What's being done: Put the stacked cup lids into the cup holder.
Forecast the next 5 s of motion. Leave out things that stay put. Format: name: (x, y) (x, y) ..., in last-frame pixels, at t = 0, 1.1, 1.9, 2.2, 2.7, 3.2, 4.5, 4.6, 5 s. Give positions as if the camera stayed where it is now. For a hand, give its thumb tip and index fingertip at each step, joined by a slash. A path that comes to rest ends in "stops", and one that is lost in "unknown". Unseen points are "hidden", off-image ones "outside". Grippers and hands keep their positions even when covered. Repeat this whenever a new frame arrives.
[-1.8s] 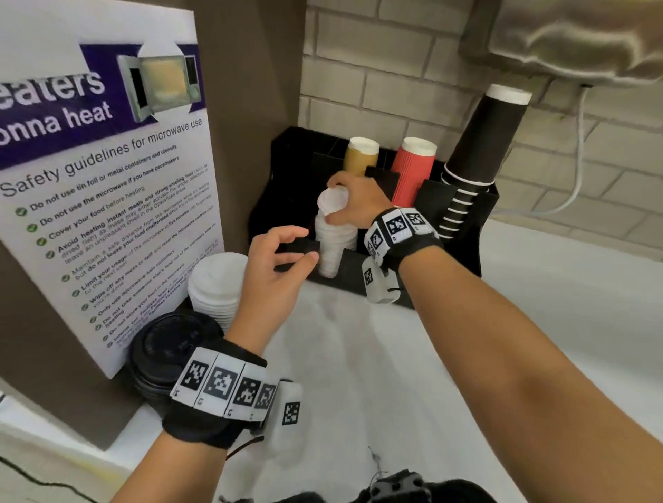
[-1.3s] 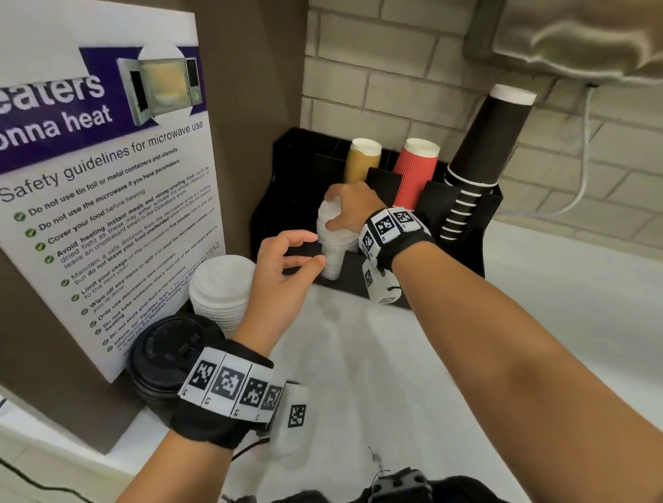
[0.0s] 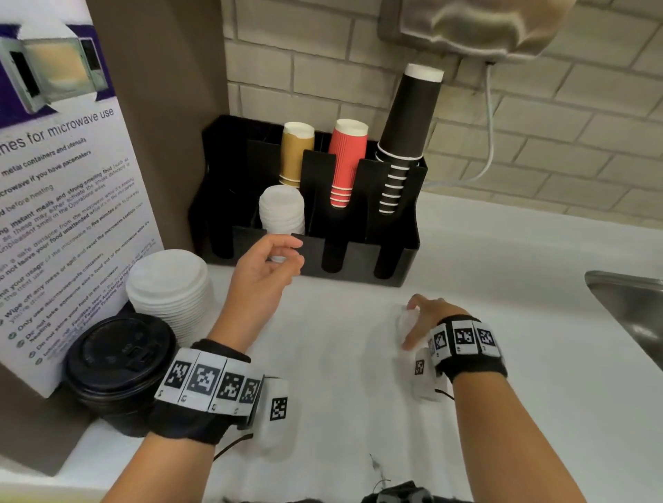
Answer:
small white lids: (408, 324) (323, 259) (291, 174) (272, 191) (271, 205) (279, 196) stops
stack of black lids: (120, 368) (120, 368) (120, 368) (120, 368) (120, 368) (120, 368) (267, 310) (266, 306) (255, 291)
left hand: (299, 257)/(304, 246) (333, 301)/(315, 227) (245, 214)/(229, 189) (226, 219)/(227, 205) (234, 215)/(237, 203) (170, 221)/(172, 226) (272, 295)/(275, 253) (268, 289)/(271, 249) (249, 232)/(253, 208)
right hand: (408, 352)/(410, 311) (319, 277)/(305, 230) (279, 196)/(292, 160) (270, 209)/(268, 176) (272, 227)/(284, 190) (225, 306)/(228, 298) (270, 323)/(274, 281) (265, 318)/(272, 276) (257, 291)/(267, 235)

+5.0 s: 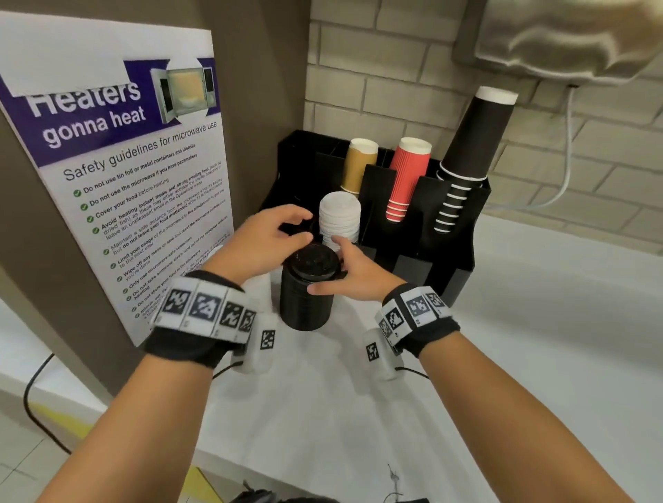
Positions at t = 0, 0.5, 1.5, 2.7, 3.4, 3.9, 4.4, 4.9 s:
small bunch of black lids: hidden (299, 256) (349, 242) (376, 268) hidden hidden hidden hidden
small bunch of black lids: hidden hidden hidden hidden (299, 260) (307, 249) (342, 249) (362, 258)
left hand: (309, 233)/(315, 212) (272, 242)/(279, 230) (368, 283)/(336, 201) (312, 240)/(312, 213) (287, 232)/(291, 213) (287, 237)/(286, 214) (353, 288)/(339, 214) (365, 291)/(353, 217)
right hand: (309, 288)/(324, 239) (294, 290)/(292, 239) (350, 251)/(344, 209) (378, 277)/(376, 242) (291, 292)/(298, 242) (300, 274)/(307, 230) (349, 261)/(347, 224) (363, 273)/(361, 226)

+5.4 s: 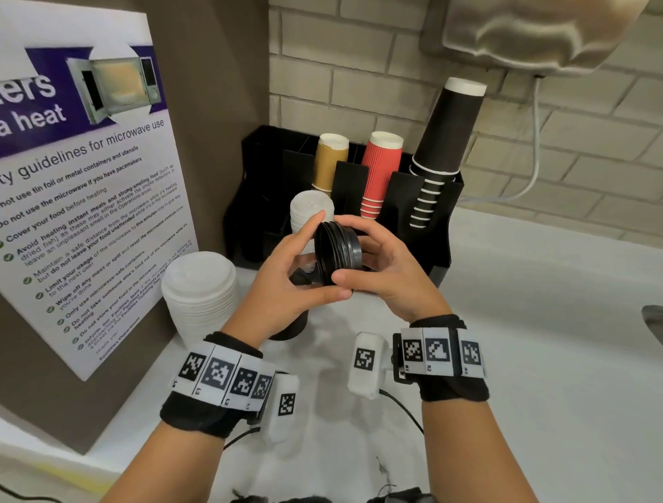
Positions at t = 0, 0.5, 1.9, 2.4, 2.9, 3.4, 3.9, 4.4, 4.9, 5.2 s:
small bunch of black lids: (338, 253) (356, 232) (352, 263) (352, 263) (352, 263) (352, 263) (352, 263) hidden hidden hidden
small bunch of black lids: hidden hidden (260, 281) (283, 262) (313, 275) (315, 273) (366, 208) (348, 248) (349, 262) (342, 253)
left hand: (348, 293)/(327, 210) (282, 237)/(280, 207) (260, 251)/(260, 228) (329, 299)/(305, 222) (343, 309)/(324, 229) (344, 305)/(320, 224) (299, 256)/(288, 219) (282, 254)/(278, 229) (271, 251)/(270, 227) (270, 254)/(270, 232)
right hand: (332, 274)/(334, 219) (358, 259)/(363, 219) (269, 309)/(266, 259) (305, 273)/(304, 230) (331, 282)/(327, 236) (321, 285)/(323, 233) (355, 221)/(376, 185) (360, 272)/(350, 234) (359, 253)/(352, 228) (266, 303)/(262, 262)

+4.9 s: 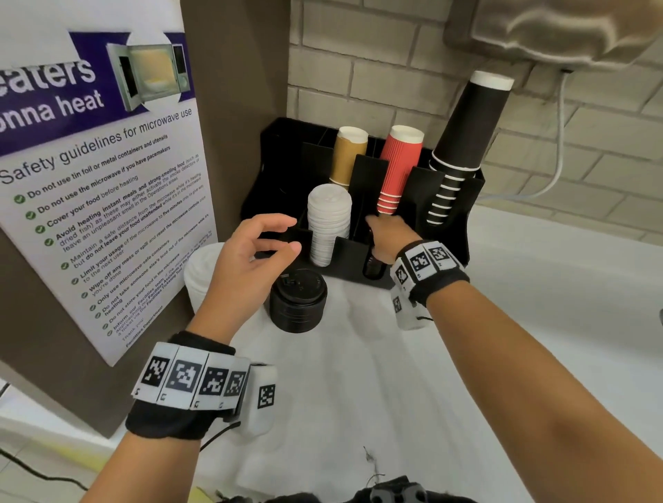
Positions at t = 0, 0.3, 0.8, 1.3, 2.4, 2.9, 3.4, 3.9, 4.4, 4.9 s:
small bunch of black lids: hidden (292, 275) (299, 252) (346, 258) (383, 220) (375, 235) (379, 233) (385, 230) stops
small bunch of black lids: hidden hidden hidden hidden hidden hidden hidden (287, 291) (335, 259) (352, 261)
left hand: (296, 244)/(296, 220) (296, 246)/(296, 224) (289, 250)/(279, 216) (346, 295)/(330, 215) (306, 239)/(299, 203) (305, 240)/(299, 206) (297, 240)/(296, 213) (284, 245)/(285, 224) (348, 296)/(333, 217) (362, 289)/(343, 218)
right hand: (376, 248)/(369, 222) (285, 295)/(281, 255) (289, 275)/(293, 229) (341, 272)/(334, 228) (375, 242)/(385, 204) (368, 258)/(371, 221) (365, 227)/(360, 207) (286, 322)/(278, 272) (325, 273)/(327, 232) (352, 269)/(350, 228)

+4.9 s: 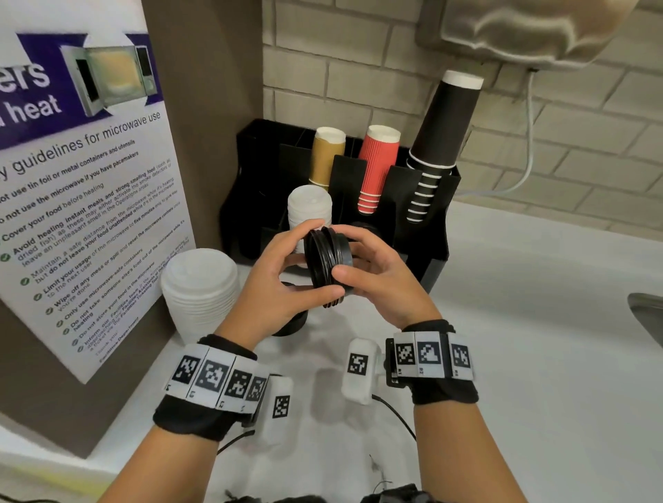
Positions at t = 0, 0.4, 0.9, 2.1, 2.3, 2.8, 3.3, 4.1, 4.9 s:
small bunch of black lids: (328, 263) (332, 268) (334, 272) (351, 236) (352, 234) (353, 237) (364, 230) (364, 230) hidden
small bunch of black lids: hidden hidden hidden hidden hidden hidden (269, 304) (329, 269) (340, 253)
left hand: (343, 290)/(321, 220) (339, 296)/(320, 216) (346, 302)/(323, 220) (276, 250)/(273, 224) (276, 251)/(273, 224) (277, 250)/(274, 223) (267, 253)/(265, 231) (345, 308)/(326, 224) (348, 297)/(316, 208)
right hand: (332, 270)/(329, 229) (331, 277)/(328, 232) (328, 286)/(328, 237) (356, 253)/(356, 238) (354, 256)/(358, 235) (354, 239)/(351, 224) (273, 335)/(263, 284) (333, 282)/(325, 237) (328, 262)/(333, 213)

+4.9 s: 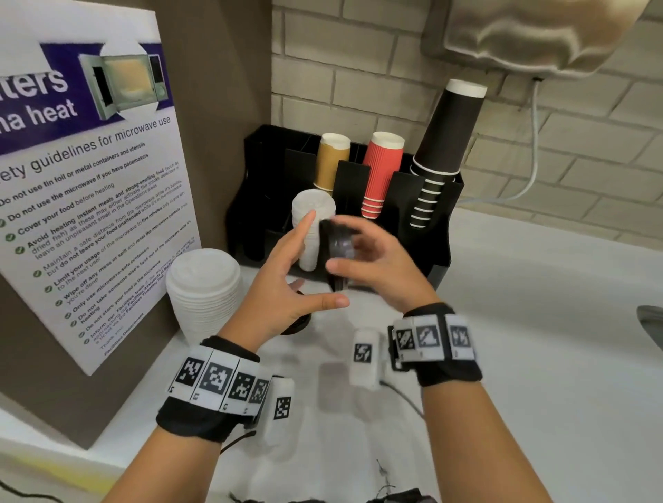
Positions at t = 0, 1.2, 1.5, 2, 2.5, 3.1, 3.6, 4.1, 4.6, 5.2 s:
stack of black lids: (297, 323) (297, 323) (297, 323) (277, 318) (326, 267) (341, 275) (383, 198) (357, 225) (360, 226) (364, 227)
small bunch of black lids: (336, 253) (356, 230) (360, 230) (368, 228) (368, 228) (368, 228) (368, 228) hidden hidden hidden
stack of large white lids: (205, 291) (205, 291) (205, 291) (205, 291) (205, 291) (205, 291) (205, 291) (205, 291) (205, 291) (219, 293)
left hand: (345, 299)/(316, 210) (287, 263)/(283, 236) (280, 260)/(275, 234) (282, 260)/(280, 237) (347, 313)/(328, 225) (355, 322)/(343, 229) (297, 270)/(293, 231) (289, 263)/(285, 233) (251, 251)/(255, 218) (237, 286)/(251, 248)
right hand: (327, 264)/(333, 216) (360, 246)/(362, 230) (355, 231)/(352, 222) (274, 345)/(266, 304) (325, 287)/(324, 229) (329, 290)/(335, 232) (369, 209)/(388, 182) (350, 242)/(358, 214) (346, 232)/(353, 197) (241, 323)/(242, 261)

